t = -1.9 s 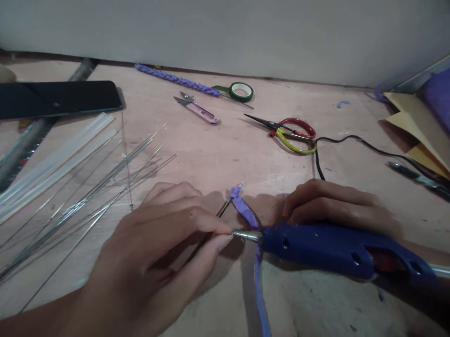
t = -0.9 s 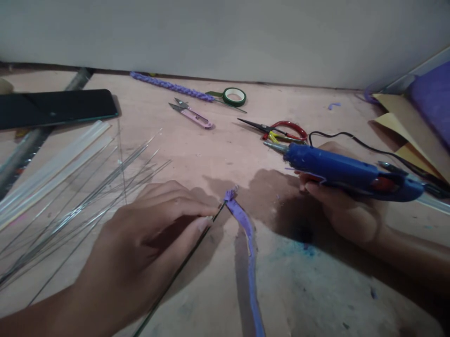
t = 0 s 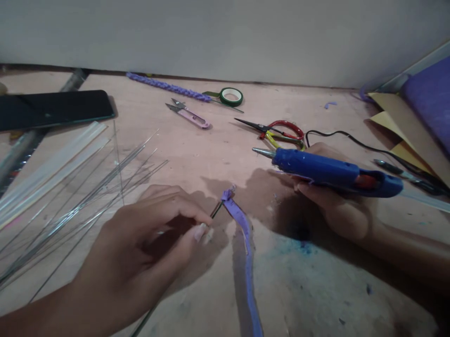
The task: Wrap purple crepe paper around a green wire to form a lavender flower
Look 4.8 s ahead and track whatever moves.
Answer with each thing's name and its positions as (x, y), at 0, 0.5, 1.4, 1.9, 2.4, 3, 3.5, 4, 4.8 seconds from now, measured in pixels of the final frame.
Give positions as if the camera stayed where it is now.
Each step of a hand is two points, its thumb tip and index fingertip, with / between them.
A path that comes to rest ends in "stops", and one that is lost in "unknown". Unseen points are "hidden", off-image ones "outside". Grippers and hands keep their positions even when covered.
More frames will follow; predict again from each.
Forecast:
blue hot glue gun: (332, 172) (330, 174) (325, 172) (324, 174) (323, 174) (312, 170) (309, 160) (318, 187) (289, 203)
left hand: (200, 230)/(214, 230) (203, 220)/(221, 226) (187, 220)/(210, 233) (197, 219)/(201, 229) unknown
right hand: (293, 178)/(297, 184) (292, 178)/(297, 184) (291, 180)/(290, 183) (294, 180)/(279, 172) (294, 181)/(283, 181) (300, 180)/(301, 183) (297, 174)/(302, 177) (291, 191)/(292, 194) (271, 215)/(268, 204)

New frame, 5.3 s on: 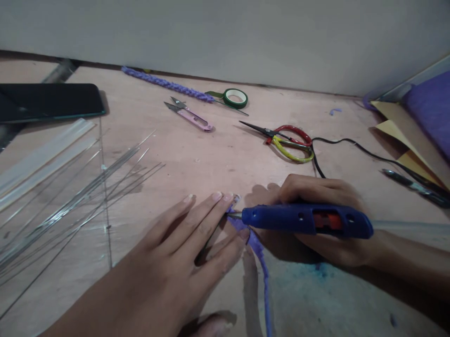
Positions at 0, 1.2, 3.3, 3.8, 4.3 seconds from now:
blue hot glue gun: (305, 219) (309, 221) (431, 197) (394, 195) (394, 195)
left hand: (213, 305)/(250, 240) (217, 309)/(254, 242) (219, 300)/(252, 241) (221, 294)/(252, 238) unknown
right hand: (286, 232)/(285, 220) (289, 229)/(290, 220) (390, 196)/(361, 177) (259, 207)/(236, 200) (247, 201)/(241, 203)

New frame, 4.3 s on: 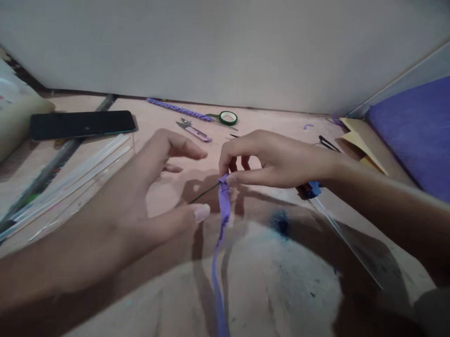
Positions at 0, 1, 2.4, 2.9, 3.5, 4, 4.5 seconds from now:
green wire stem with purple crepe paper strip: (224, 198) (230, 212) (233, 225) stops
right hand: (229, 181)/(225, 183) (228, 192)/(230, 192) (223, 200)/(226, 206) (223, 210)/(231, 210) (229, 217)/(232, 218) (240, 210)/(239, 220) (230, 214)/(235, 210)

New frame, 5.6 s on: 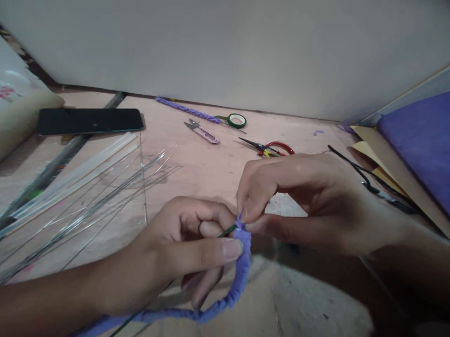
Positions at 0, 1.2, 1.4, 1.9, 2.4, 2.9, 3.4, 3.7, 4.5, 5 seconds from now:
green wire stem with purple crepe paper strip: (243, 240) (243, 242) (243, 242) (244, 246) (248, 249) (245, 246) (245, 245) (245, 247) (245, 247) (242, 243)
left hand: (252, 243)/(233, 262) (251, 242)/(235, 262) (251, 242)/(235, 262) (250, 252)/(230, 270) (256, 254)/(219, 273) (253, 248)/(232, 268) (255, 249)/(236, 267) (254, 250)/(235, 268) (250, 243)/(232, 268) (256, 233)/(240, 258)
right hand: (252, 238)/(258, 236) (250, 233)/(255, 241) (254, 231)/(256, 245) (259, 242)/(256, 248) (242, 227)/(249, 236) (243, 231)/(252, 239) (247, 243)/(256, 241) (249, 257)/(259, 248) (257, 246)/(254, 246) (246, 232)/(253, 236)

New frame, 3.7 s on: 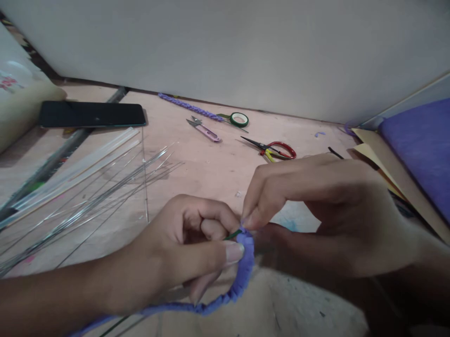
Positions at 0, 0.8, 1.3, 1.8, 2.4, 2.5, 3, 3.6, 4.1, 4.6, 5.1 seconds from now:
green wire stem with purple crepe paper strip: (246, 243) (246, 243) (243, 239) (233, 236) (243, 214) (242, 210) (240, 209) (235, 207) (237, 204) stops
left hand: (255, 246)/(235, 264) (251, 240)/(232, 264) (258, 229)/(241, 254) (253, 228)/(227, 250) (244, 212)/(240, 226) (245, 209)/(241, 222) (236, 200)/(220, 179) (229, 200)/(218, 207) (221, 203)/(230, 203) (217, 198)/(218, 205) (213, 189)/(200, 219)
right hand: (250, 253)/(261, 244) (258, 243)/(255, 242) (247, 229)/(254, 232) (244, 230)/(242, 229) (240, 189)/(230, 190) (238, 184)/(226, 178) (230, 200)/(241, 207) (233, 210)/(235, 216) (231, 213)/(238, 220) (237, 201)/(238, 215) (233, 207)/(231, 210)

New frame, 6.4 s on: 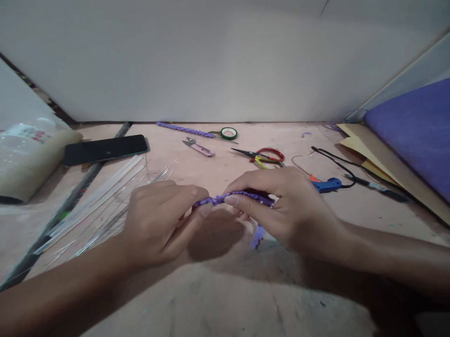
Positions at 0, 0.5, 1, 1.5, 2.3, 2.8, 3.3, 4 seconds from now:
green wire stem with purple crepe paper strip: (221, 199) (218, 199) (217, 196) (219, 205) (220, 196) (220, 209) (223, 203) (222, 193)
left hand: (202, 205)/(208, 206) (201, 201)/(195, 224) (204, 190)/(190, 232) (210, 190)/(198, 233) (205, 199)/(200, 211) (209, 219)/(203, 238) (206, 211)/(202, 243) (209, 201)/(205, 245)
right hand: (225, 197)/(222, 208) (228, 202)/(220, 205) (229, 200)/(221, 198) (231, 208)/(233, 219) (235, 198)/(230, 201) (250, 225)/(235, 226) (239, 190)/(238, 200) (217, 191)/(231, 213)

